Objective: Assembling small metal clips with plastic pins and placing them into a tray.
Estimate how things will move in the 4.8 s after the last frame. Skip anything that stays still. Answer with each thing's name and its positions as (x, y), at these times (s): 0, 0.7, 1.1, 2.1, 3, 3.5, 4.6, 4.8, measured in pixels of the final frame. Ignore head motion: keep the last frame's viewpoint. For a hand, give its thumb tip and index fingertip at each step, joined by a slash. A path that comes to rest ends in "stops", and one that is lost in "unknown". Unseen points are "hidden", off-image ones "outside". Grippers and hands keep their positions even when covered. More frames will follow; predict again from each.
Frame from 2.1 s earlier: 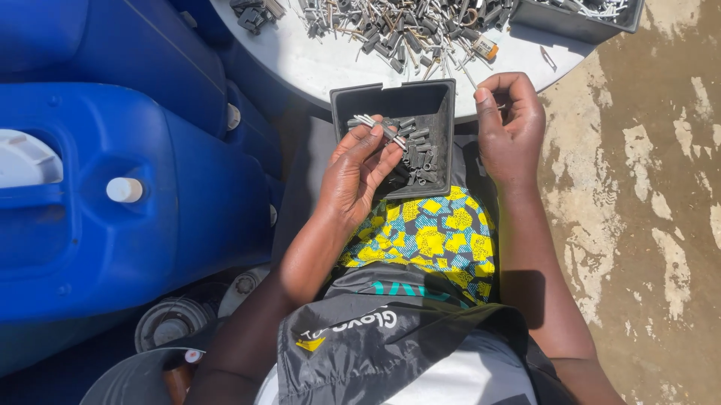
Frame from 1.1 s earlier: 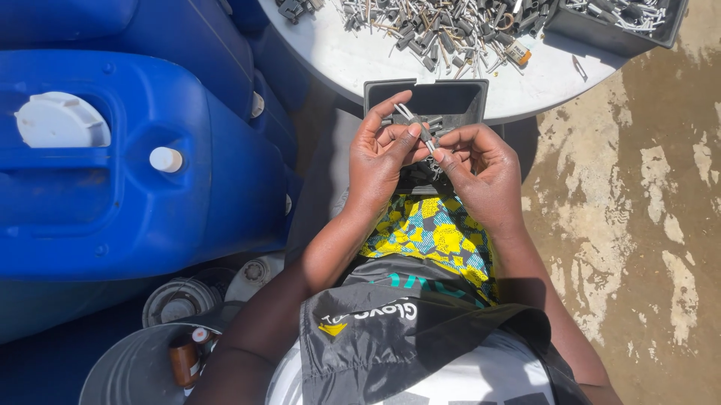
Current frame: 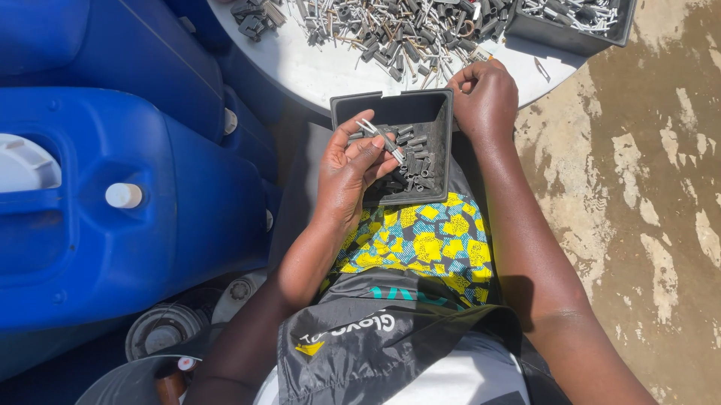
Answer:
left hand: (379, 141)/(368, 115) (374, 136)/(370, 110) (375, 136)/(370, 114) (378, 139)/(373, 131) (366, 134)/(362, 129) (374, 139)/(372, 125) (372, 142)/(364, 121) (365, 137)/(369, 116)
right hand: (457, 90)/(458, 92) (427, 177)/(423, 168) (425, 172)/(420, 163) (423, 160)/(411, 158) (421, 161)/(413, 156) (410, 166)/(404, 161) (400, 165)/(398, 161) (406, 160)/(398, 157)

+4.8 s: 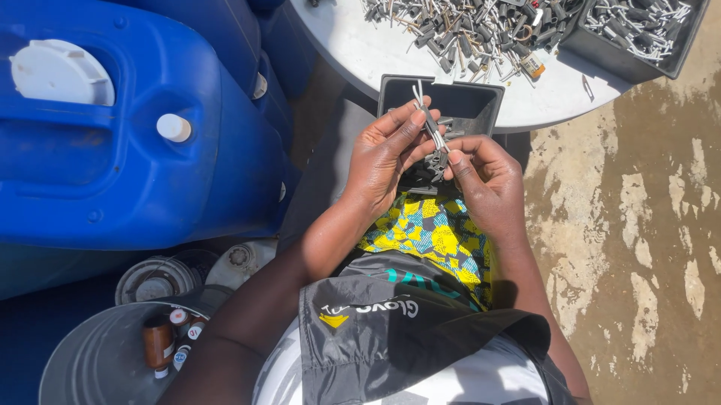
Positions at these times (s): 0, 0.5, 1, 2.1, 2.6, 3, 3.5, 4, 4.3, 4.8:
dark sleeve with bundle of metal pins: (429, 120) (429, 119) (416, 115) (429, 125) (430, 127) (421, 125) (422, 122) (429, 121) (439, 130) (458, 169)
bent silver metal pin: hidden hidden (457, 132) (443, 146) (441, 149) (439, 152) (433, 149) hidden hidden hidden
left hand: (420, 119)/(423, 101) (420, 119)/(423, 106) (403, 108)/(406, 98) (422, 126)/(421, 115) (428, 130)/(425, 120) (416, 118)/(413, 108) (421, 122)/(415, 108) (430, 125)/(423, 111) (439, 135)/(434, 120) (447, 174)/(447, 162)
right hand: (451, 151)/(443, 147) (452, 150)/(445, 146) (469, 153)/(465, 146) (449, 153)/(453, 144) (444, 154)/(448, 143) (435, 163)/(438, 163) (442, 162)/(429, 165) (438, 158)/(426, 162) (438, 168)/(453, 139) (481, 163)/(467, 143)

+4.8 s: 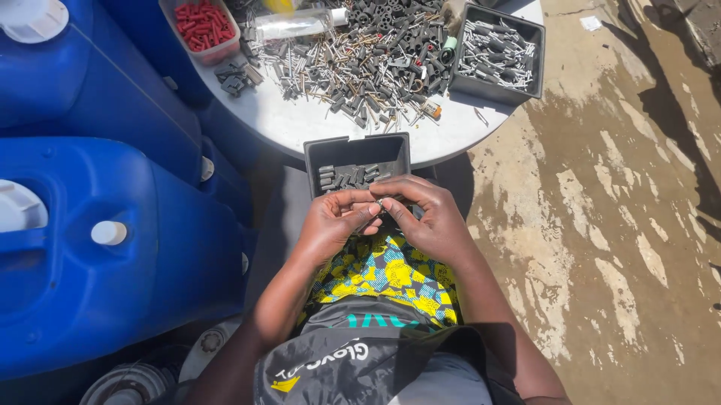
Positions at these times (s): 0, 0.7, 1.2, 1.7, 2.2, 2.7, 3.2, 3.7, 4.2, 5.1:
dark sleeve with bundle of metal pins: (380, 204) (484, 83) hidden hidden hidden hidden hidden hidden hidden hidden
dark sleeve with metal pins: hidden hidden hidden hidden (351, 200) (342, 203) (343, 199) (328, 195) (281, 105) (264, 116)
left hand: (376, 209)/(375, 198) (366, 191)/(366, 183) (299, 181)/(300, 171) (306, 192)/(305, 179) (345, 195)/(345, 188) (331, 197)/(342, 192) (341, 207)/(343, 190) (328, 201)/(331, 186) (288, 107)/(282, 99) (263, 115)/(260, 102)
right hand: (391, 195)/(373, 182) (490, 91)/(497, 82) (475, 83)/(473, 66) (370, 200)/(387, 196) (345, 207)/(344, 197) (336, 93)/(335, 89) (346, 97)/(342, 93) (324, 85)/(320, 76) (342, 72)/(339, 68) (391, 133)/(393, 120)

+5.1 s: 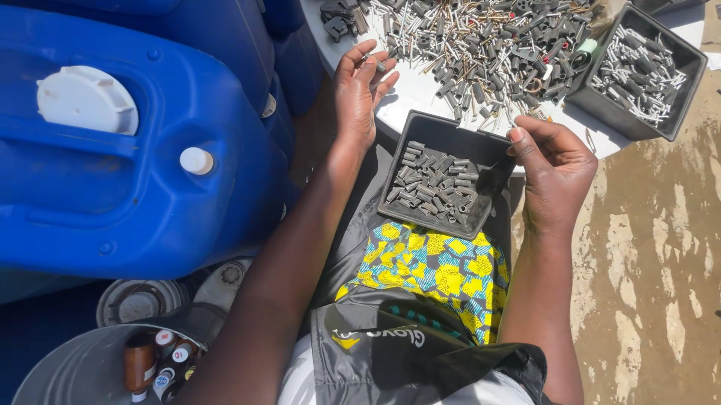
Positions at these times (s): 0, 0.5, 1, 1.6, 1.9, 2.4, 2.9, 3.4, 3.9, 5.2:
dark sleeve with metal pins: (371, 62) (370, 124) (416, 160) (441, 189) (436, 188) (417, 183) (430, 182) (434, 184) (421, 185) (412, 175)
silver metal pin: (510, 121) (527, 168) (433, 185) (452, 193) (448, 192) hidden hidden hidden hidden hidden
silver metal pin: hidden hidden hidden hidden hidden (480, 175) (450, 185) (448, 183) hidden hidden
left hand: (373, 60)/(373, 45) (360, 122)/(368, 106) (403, 158)/(414, 140) (433, 187)/(431, 171) (425, 183)/(425, 170) (404, 179)/(409, 169) (411, 180)/(417, 169) (414, 184)/(418, 174) (408, 185)/(413, 174) (401, 173)/(403, 161)
right hand: (514, 136)/(522, 122) (529, 191)/(544, 176) (442, 202)/(446, 190) (452, 199)/(455, 188) (453, 198)/(452, 188) (507, 163)/(512, 156) (465, 181)/(471, 171) (450, 185)/(457, 177) (499, 85)/(508, 67) (457, 203)/(458, 203)

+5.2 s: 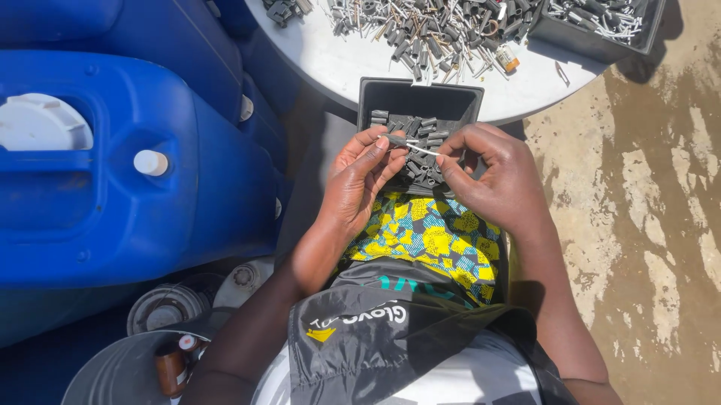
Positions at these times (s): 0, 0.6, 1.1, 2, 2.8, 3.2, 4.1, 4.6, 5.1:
dark sleeve with metal pins: (395, 141) (396, 147) (399, 144) (391, 132) (401, 119) (407, 125) (405, 130) (397, 126) (393, 120)
left hand: (382, 141)/(385, 130) (387, 144)/(387, 133) (386, 141)/(386, 131) (377, 133)/(381, 122) (385, 122)/(388, 108) (393, 127)/(394, 112) (389, 130)/(393, 115) (381, 128)/(387, 116) (376, 126)/(383, 109)
right hand: (440, 157)/(442, 157) (432, 168)/(425, 167) (423, 162)/(412, 168) (503, 66)/(498, 63) (463, 142)/(470, 138) (438, 144)/(442, 140) (485, 11)/outside (482, 7)/outside (442, 151)/(448, 130)

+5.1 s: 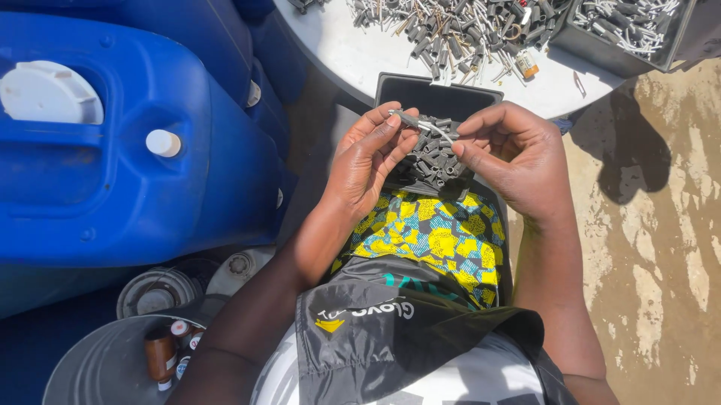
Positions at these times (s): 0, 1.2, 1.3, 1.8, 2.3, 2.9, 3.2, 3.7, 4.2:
dark sleeve with metal pins: (408, 119) (410, 128) (406, 127) (412, 132) (412, 131) (409, 125) (406, 127) (409, 126) (417, 133)
curved silver metal pin: (440, 132) (425, 138) (429, 141) (432, 146) (428, 142) (444, 141) (499, 139) (428, 137) (440, 140)
right hand: (456, 153)/(465, 133) (436, 138)/(443, 133) (434, 147)/(444, 134) (438, 155)/(445, 143) (442, 153)/(439, 145) (481, 141)/(476, 141) (519, 126)/(515, 113) (443, 150)/(447, 137) (442, 144)/(450, 134)

